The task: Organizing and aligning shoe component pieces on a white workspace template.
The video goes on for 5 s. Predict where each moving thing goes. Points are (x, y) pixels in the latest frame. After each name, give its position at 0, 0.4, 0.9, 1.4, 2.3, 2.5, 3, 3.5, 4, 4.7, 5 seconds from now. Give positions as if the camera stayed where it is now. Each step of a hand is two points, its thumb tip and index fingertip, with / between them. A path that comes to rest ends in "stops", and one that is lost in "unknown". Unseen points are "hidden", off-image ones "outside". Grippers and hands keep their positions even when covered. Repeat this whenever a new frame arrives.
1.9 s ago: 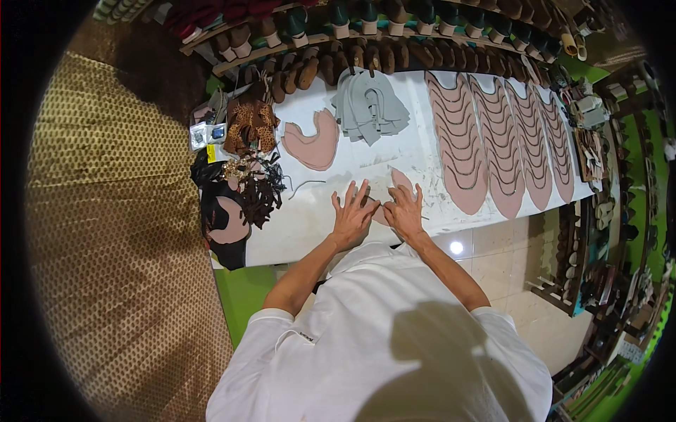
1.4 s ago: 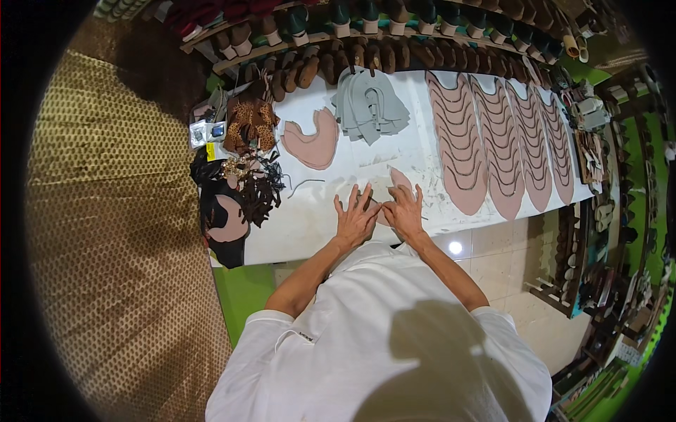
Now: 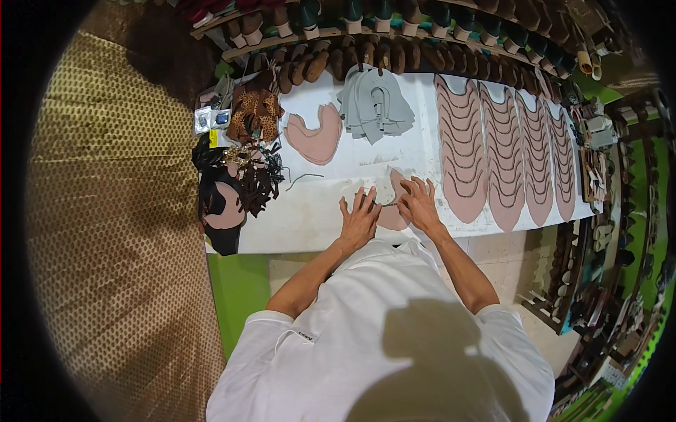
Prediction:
pink U-shaped shoe upper: (391, 217) (393, 218) (393, 218) (395, 218) (398, 217) (399, 216) (401, 213) stops
left hand: (374, 219)/(380, 207) (377, 218)/(380, 210) (376, 219)/(383, 207) (382, 213)/(387, 203) (388, 218)/(390, 202) stops
right hand: (401, 205)/(404, 204) (400, 204)/(403, 203) (400, 202)/(402, 200) (399, 200)/(401, 198) (401, 204)/(403, 198) (404, 205)/(406, 201) (403, 192)/(404, 189) (402, 191)/(401, 188) stops

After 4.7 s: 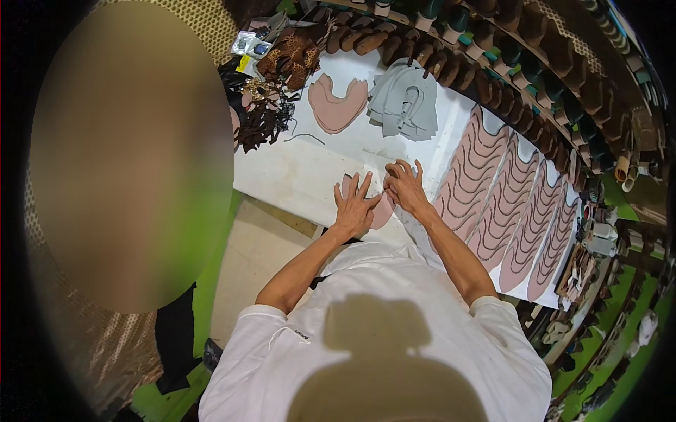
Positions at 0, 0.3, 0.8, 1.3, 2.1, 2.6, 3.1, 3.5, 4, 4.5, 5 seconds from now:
thin dark trim strip: (382, 193) (382, 194) (382, 194) (382, 192) (383, 191) (384, 189) (384, 187) (385, 185) (384, 183) stops
left hand: (367, 213)/(379, 197) (367, 214)/(379, 198) (368, 211)/(379, 196) (370, 210)/(380, 196) (373, 211)/(382, 196) (376, 208)/(383, 192) (377, 209)/(383, 191) (378, 206)/(383, 189) (379, 203)/(383, 187) stops
right hand: (390, 190)/(389, 186) (389, 190)/(388, 185) (394, 199)/(398, 195) (391, 188)/(393, 185) (390, 186)/(388, 182) (389, 185)/(388, 182) (389, 182)/(389, 179) (389, 181)/(390, 179) (389, 179)/(391, 176) (389, 178)/(392, 175) (392, 175)/(396, 172)

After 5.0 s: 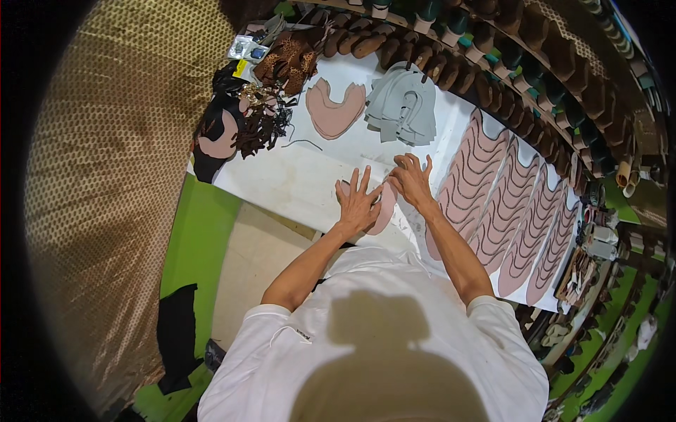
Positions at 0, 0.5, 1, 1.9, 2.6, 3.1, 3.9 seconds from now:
pink U-shaped shoe upper: (386, 215) (387, 214) (388, 214) (384, 215) (372, 219) (369, 220) (366, 223)
thin dark trim strip: (383, 185) (385, 183) (385, 181) (381, 186) (370, 204) stops
left hand: (377, 205)/(382, 187) (380, 203)/(384, 185) (381, 200)/(383, 184) (377, 200)/(379, 185) (357, 218)/(358, 202) stops
right hand: (391, 181)/(394, 177) (390, 178)/(394, 175) (390, 178)/(394, 175) (389, 188)/(386, 179) (387, 210)/(381, 201) (383, 215)/(375, 205) (373, 218)/(365, 205)

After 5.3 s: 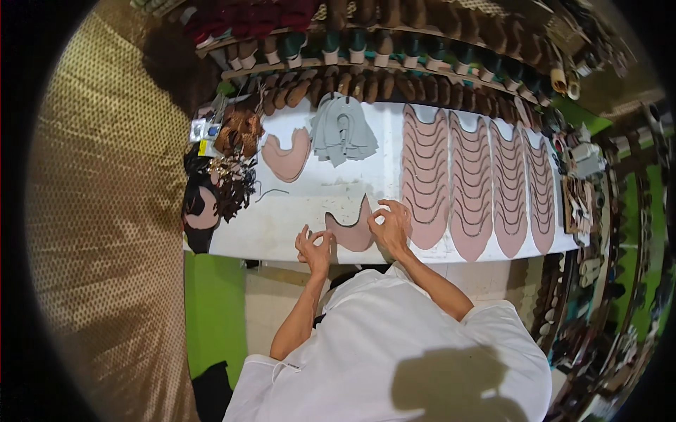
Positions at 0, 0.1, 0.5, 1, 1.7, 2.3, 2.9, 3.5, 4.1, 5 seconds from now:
pink U-shaped shoe upper: (353, 237) (361, 244) (407, 267) (422, 246) stops
thin dark trim strip: (350, 225) (358, 231) (409, 257) (424, 233) stops
pink U-shaped shoe upper: (286, 165) (286, 165) (286, 165) (286, 165) (286, 165) (286, 165) (280, 160) (275, 156) (265, 92) (348, 206)
left hand: (331, 232)/(305, 227) (337, 234)/(318, 227) (385, 251)/(382, 250) (397, 225)/(393, 224) (385, 227)/(379, 220) unknown
right hand: (372, 219)/(375, 219) (381, 225)/(384, 224) (431, 251)/(433, 251) (445, 231)/(447, 230) (435, 226)/(438, 220) (337, 198)/(337, 195) (300, 179)/(298, 175) (300, 163)/(300, 160) (295, 86)/(295, 82) (352, 224)/(354, 221)

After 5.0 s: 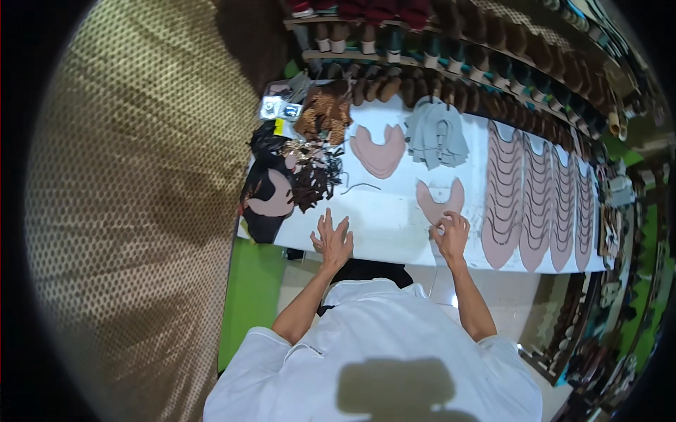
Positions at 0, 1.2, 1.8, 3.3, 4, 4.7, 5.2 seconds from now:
pink U-shaped shoe upper: (438, 211) (422, 197) stops
thin dark trim strip: hidden (333, 127) (385, 197) (383, 189) hidden hidden hidden
tangled bunch of dark strips: hidden hidden (340, 168) (340, 168) (334, 167) (340, 144) (362, 157)
left hand: (351, 236)/(348, 220) (337, 136)/(344, 128) (354, 209)/(356, 206) (322, 197)/(322, 187) (313, 207)/(316, 200) (335, 188)/(336, 185) (348, 184)/(350, 181)
right hand: (436, 228)/(438, 225) (334, 128)/(337, 127) (390, 206)/(393, 202) (388, 192)/(385, 189) (334, 161)/(341, 161) (341, 132)/(341, 131) (361, 140)/(362, 138)

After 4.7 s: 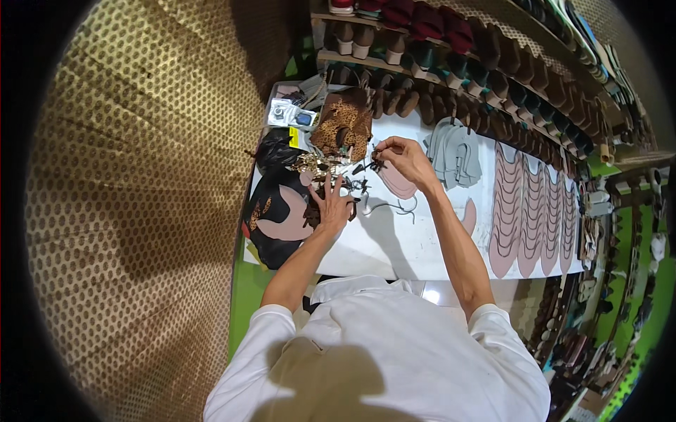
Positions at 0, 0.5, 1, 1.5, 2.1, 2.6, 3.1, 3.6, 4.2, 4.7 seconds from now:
tangled bunch of dark strips: (374, 165) (396, 180) (406, 189) (398, 196) (389, 196) (391, 195) (399, 208) (388, 205) stops
thin dark trim strip: hidden hidden hidden hidden hidden hidden (403, 197) (382, 251) (386, 249) (383, 255)
left hand: (351, 204)/(352, 201) (369, 202)/(370, 199) (396, 195)/(400, 166) (390, 203)/(391, 200) (366, 205)/(367, 192) (382, 186)/(380, 170) (395, 202)/(397, 200) (357, 254)/(360, 236) (357, 255)/(356, 250) (351, 255)/(350, 249)
right hand: (381, 154)/(379, 152) (402, 165)/(399, 161) (418, 166)/(411, 166) (417, 184)/(413, 180) (404, 179)/(408, 180) (404, 179)/(407, 179) (416, 196)/(414, 198) (408, 255)/(412, 243) (414, 251)/(414, 248) (403, 219)/(404, 216)

